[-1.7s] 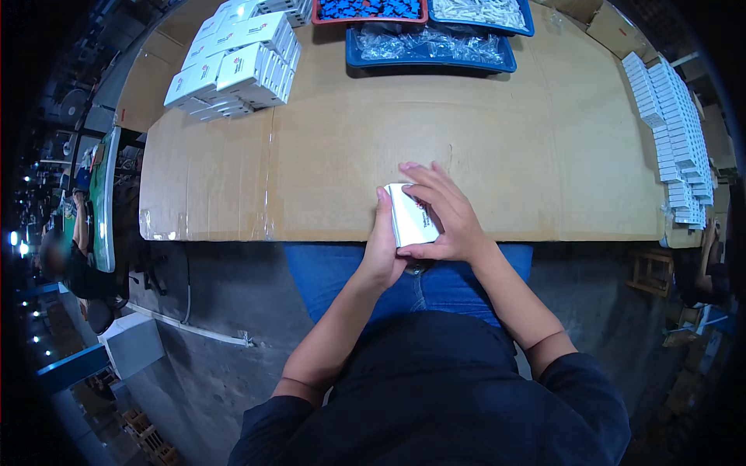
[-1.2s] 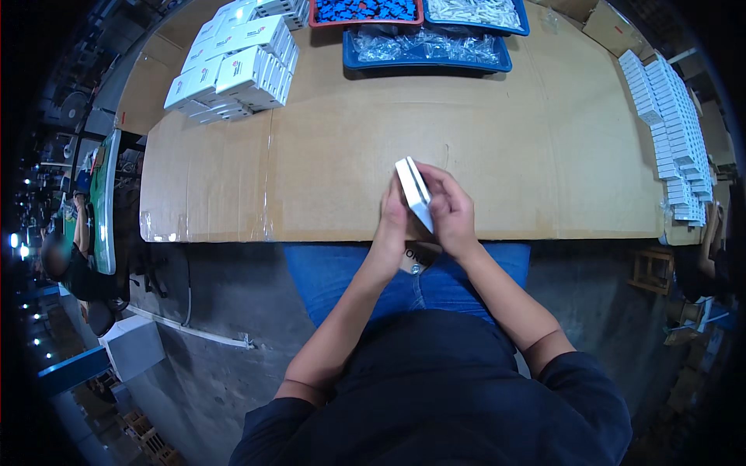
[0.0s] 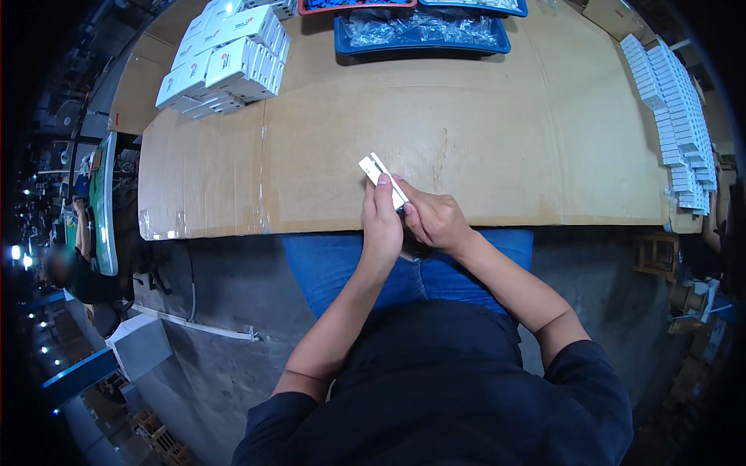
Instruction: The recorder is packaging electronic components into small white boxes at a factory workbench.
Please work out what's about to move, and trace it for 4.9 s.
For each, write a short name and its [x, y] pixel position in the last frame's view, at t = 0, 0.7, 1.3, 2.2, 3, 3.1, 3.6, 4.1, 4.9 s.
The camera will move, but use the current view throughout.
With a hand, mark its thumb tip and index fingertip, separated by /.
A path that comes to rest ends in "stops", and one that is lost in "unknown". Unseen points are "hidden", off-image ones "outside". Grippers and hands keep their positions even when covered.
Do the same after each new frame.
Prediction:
white square plastic cover with logo: [390, 178] [408, 180] [389, 172] [394, 173] [386, 195] [387, 196] [380, 182] [409, 202] [463, 167]
white square plastic base with holes: [381, 183] [395, 180] [376, 170] [384, 176] [375, 198] [374, 200] [370, 194] [391, 206] [414, 200]
left hand: [378, 178]/[395, 181] [406, 200]/[375, 141] [364, 175]/[362, 138] [402, 206]/[361, 138] [368, 217]/[375, 164] [365, 217]/[375, 166] [346, 180]/[374, 150] [367, 178]/[413, 171] [377, 173]/[422, 172]
right hand: [404, 205]/[397, 175] [422, 167]/[408, 169] [393, 202]/[395, 160] [396, 190]/[396, 162] [390, 207]/[387, 171] [394, 206]/[385, 172] [393, 224]/[393, 164] [397, 242]/[396, 173] [471, 183]/[444, 136]

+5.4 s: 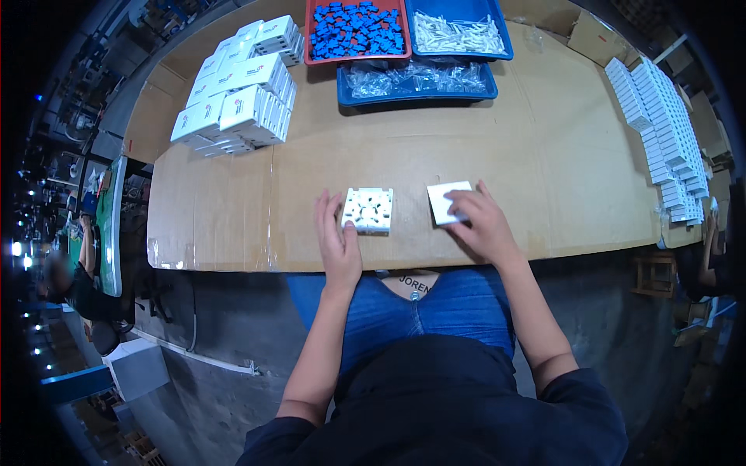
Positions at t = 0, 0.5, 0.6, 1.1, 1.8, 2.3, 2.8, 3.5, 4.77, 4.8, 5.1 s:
white square plastic cover with logo: [451, 203] [442, 160] [440, 158] [437, 143] stops
white square plastic base with holes: [367, 210] [377, 171] stops
small clear plastic bag: hidden hidden hidden hidden [418, 107] [403, 176] [401, 169] [393, 175] [410, 187] [411, 190] [408, 209]
left hand: [348, 223]/[346, 199] [399, 218]/[388, 186] [399, 213]/[388, 181] [380, 213]/[375, 212] [382, 185]/[378, 177] [382, 162]/[396, 165] [399, 182]/[387, 169] [393, 179]/[396, 181] [409, 189]/[415, 191] [408, 189]/[419, 196] [410, 185]/[431, 205]
right hand: [449, 224]/[456, 213] [436, 187]/[438, 174] [436, 175]/[438, 166] [415, 85]/[429, 83] [430, 112]/[429, 113] [418, 179]/[413, 175] [408, 171]/[409, 174] [410, 173]/[403, 166] [422, 163]/[411, 167] [419, 165]/[406, 172] [415, 164]/[393, 186]

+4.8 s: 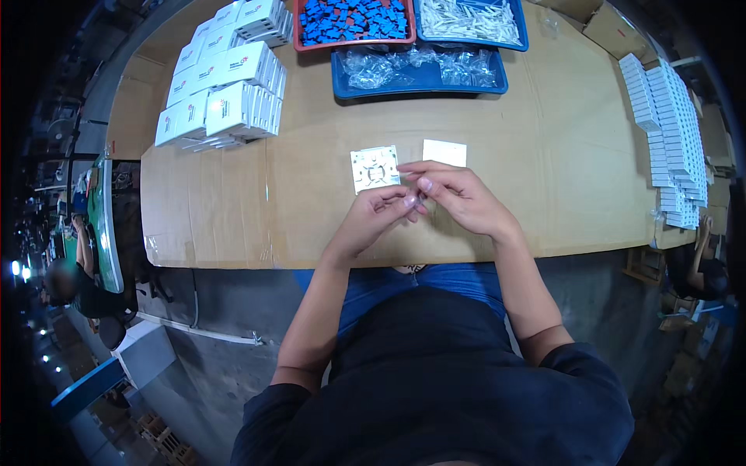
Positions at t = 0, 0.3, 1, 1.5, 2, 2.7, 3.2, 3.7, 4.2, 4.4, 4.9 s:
small clear plastic bag: [414, 198] [410, 216] [409, 211] [395, 227] [404, 228] [412, 194] [419, 200] [418, 202] [419, 203] [410, 201] [405, 213]
small metal screw: hidden hidden hidden hidden hidden [459, 136] [428, 182] [413, 214] [415, 211] [408, 214] [403, 226]
left hand: [411, 197]/[421, 200] [413, 190]/[432, 208] [398, 192]/[423, 198] [387, 211]/[412, 209] [400, 214]/[421, 215] [395, 175]/[427, 178] [404, 179]/[435, 187] [403, 181]/[431, 182] [402, 175]/[431, 177] [395, 180]/[429, 185] [388, 193]/[422, 197]
right hand: [424, 177]/[409, 179] [420, 176]/[395, 190] [460, 77]/[452, 82] [466, 12]/[464, 11] [463, 12]/[463, 6] [458, 131]/[454, 124] [437, 182]/[433, 175] [416, 179]/[413, 191] [414, 177]/[410, 193] [436, 132]/[427, 146] [474, 34]/[470, 29]

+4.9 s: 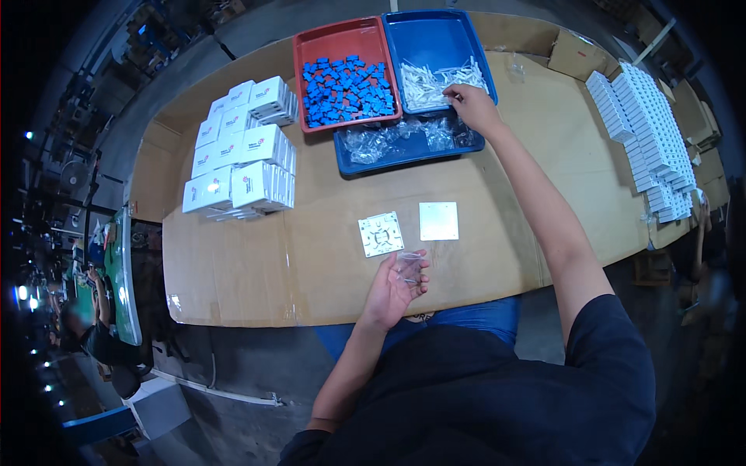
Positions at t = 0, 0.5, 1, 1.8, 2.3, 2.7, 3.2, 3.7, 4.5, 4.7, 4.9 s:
small clear plastic bag: [409, 269] [409, 270] [411, 268] [417, 253] [414, 257] [413, 263] [410, 261] [413, 263] [415, 253] stops
small metal screw: [408, 281] [410, 283] [412, 276] [417, 266] [413, 272] [412, 276] hidden hidden hidden hidden hidden
white plastic wall anchor: hidden [458, 96] [471, 104] [423, 222] [414, 244] [416, 267] [410, 270] [412, 271] [414, 265] stops
left hand: [393, 254]/[422, 254] [393, 256]/[422, 257] [396, 253]/[424, 254] [400, 237]/[428, 237] [399, 243]/[425, 243] [400, 247]/[424, 248] [396, 245]/[419, 244] [399, 245]/[421, 243] [400, 239]/[422, 232] stops
right hand: [450, 99]/[446, 95] [454, 95]/[454, 92] [481, 108]/[471, 104] [429, 224]/[423, 215] [420, 243]/[417, 238] [421, 254]/[416, 254] [405, 248]/[405, 255] [402, 247]/[408, 256] [401, 231]/[408, 252] [402, 231]/[409, 253] [407, 223]/[410, 244]

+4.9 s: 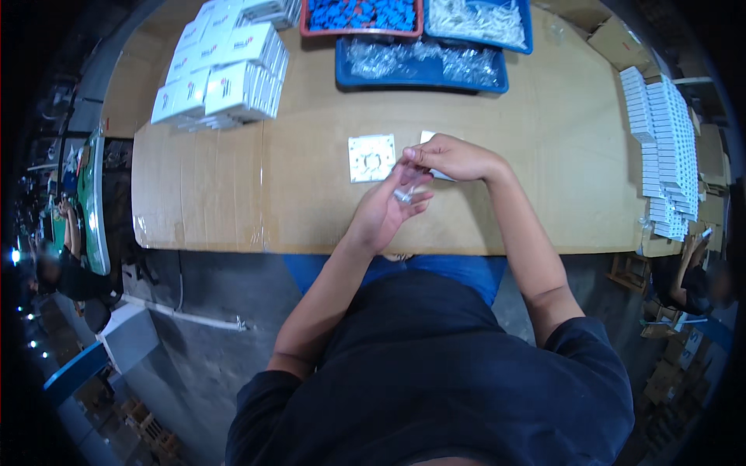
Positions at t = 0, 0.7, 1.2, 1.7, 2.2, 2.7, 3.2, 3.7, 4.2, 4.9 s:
small clear plastic bag: [408, 184] [414, 206] [398, 209] [395, 206] [402, 184] [402, 172] [407, 173] [405, 171] [402, 175] [403, 177]
white plastic wall anchor: [402, 196] [407, 215] [393, 218] [390, 215] [397, 195] [399, 183] stops
small metal screw: hidden hidden hidden [486, 1] outside [450, 140] [423, 131] [407, 154] hidden hidden
left hand: [396, 169]/[418, 165] [408, 189]/[429, 191] [388, 193]/[414, 193] [382, 192]/[407, 192] [387, 168]/[413, 168] [383, 156]/[413, 156] [394, 156]/[421, 160] stops
right hand: [406, 152]/[404, 176] [486, 21]/[484, 16] [473, 22]/[472, 20] [481, 2]/[479, 0] outside [455, 132]/[454, 129] [430, 129]/[427, 124] [417, 157]/[415, 150] [406, 165]/[402, 168] [400, 161]/[402, 173]

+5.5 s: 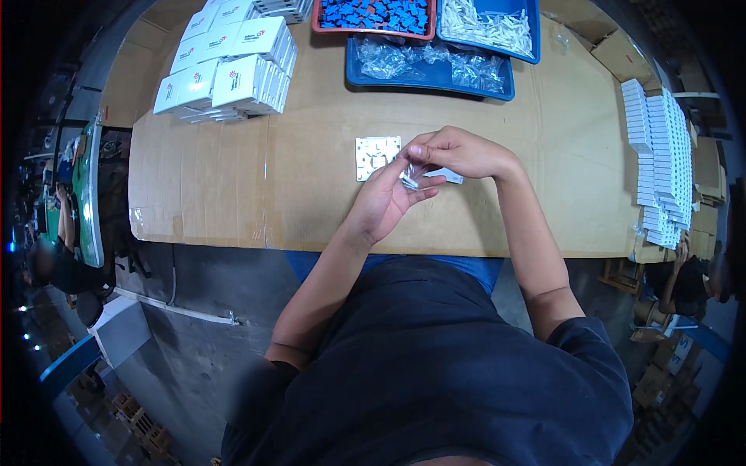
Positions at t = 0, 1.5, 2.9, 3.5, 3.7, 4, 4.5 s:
small clear plastic bag: [411, 174] [396, 188] [413, 180] stops
white plastic wall anchor: [408, 183] [390, 198] [407, 191] [411, 198] [410, 196] [409, 194] [415, 196]
white plastic wall anchor: hidden [496, 37] [424, 157] [414, 187] [413, 190] [412, 190] [417, 192]
left hand: [400, 152]/[425, 152] [385, 172]/[410, 174] [397, 161]/[426, 167] [403, 168]/[427, 173] [403, 166]/[428, 171] [401, 166]/[425, 166] [408, 174]/[430, 166]
right hand: [410, 150]/[407, 165] [496, 39]/[492, 34] [432, 154]/[430, 150] [427, 179]/[419, 179] [422, 174]/[414, 179] [415, 178]/[413, 184] [416, 170]/[412, 179]

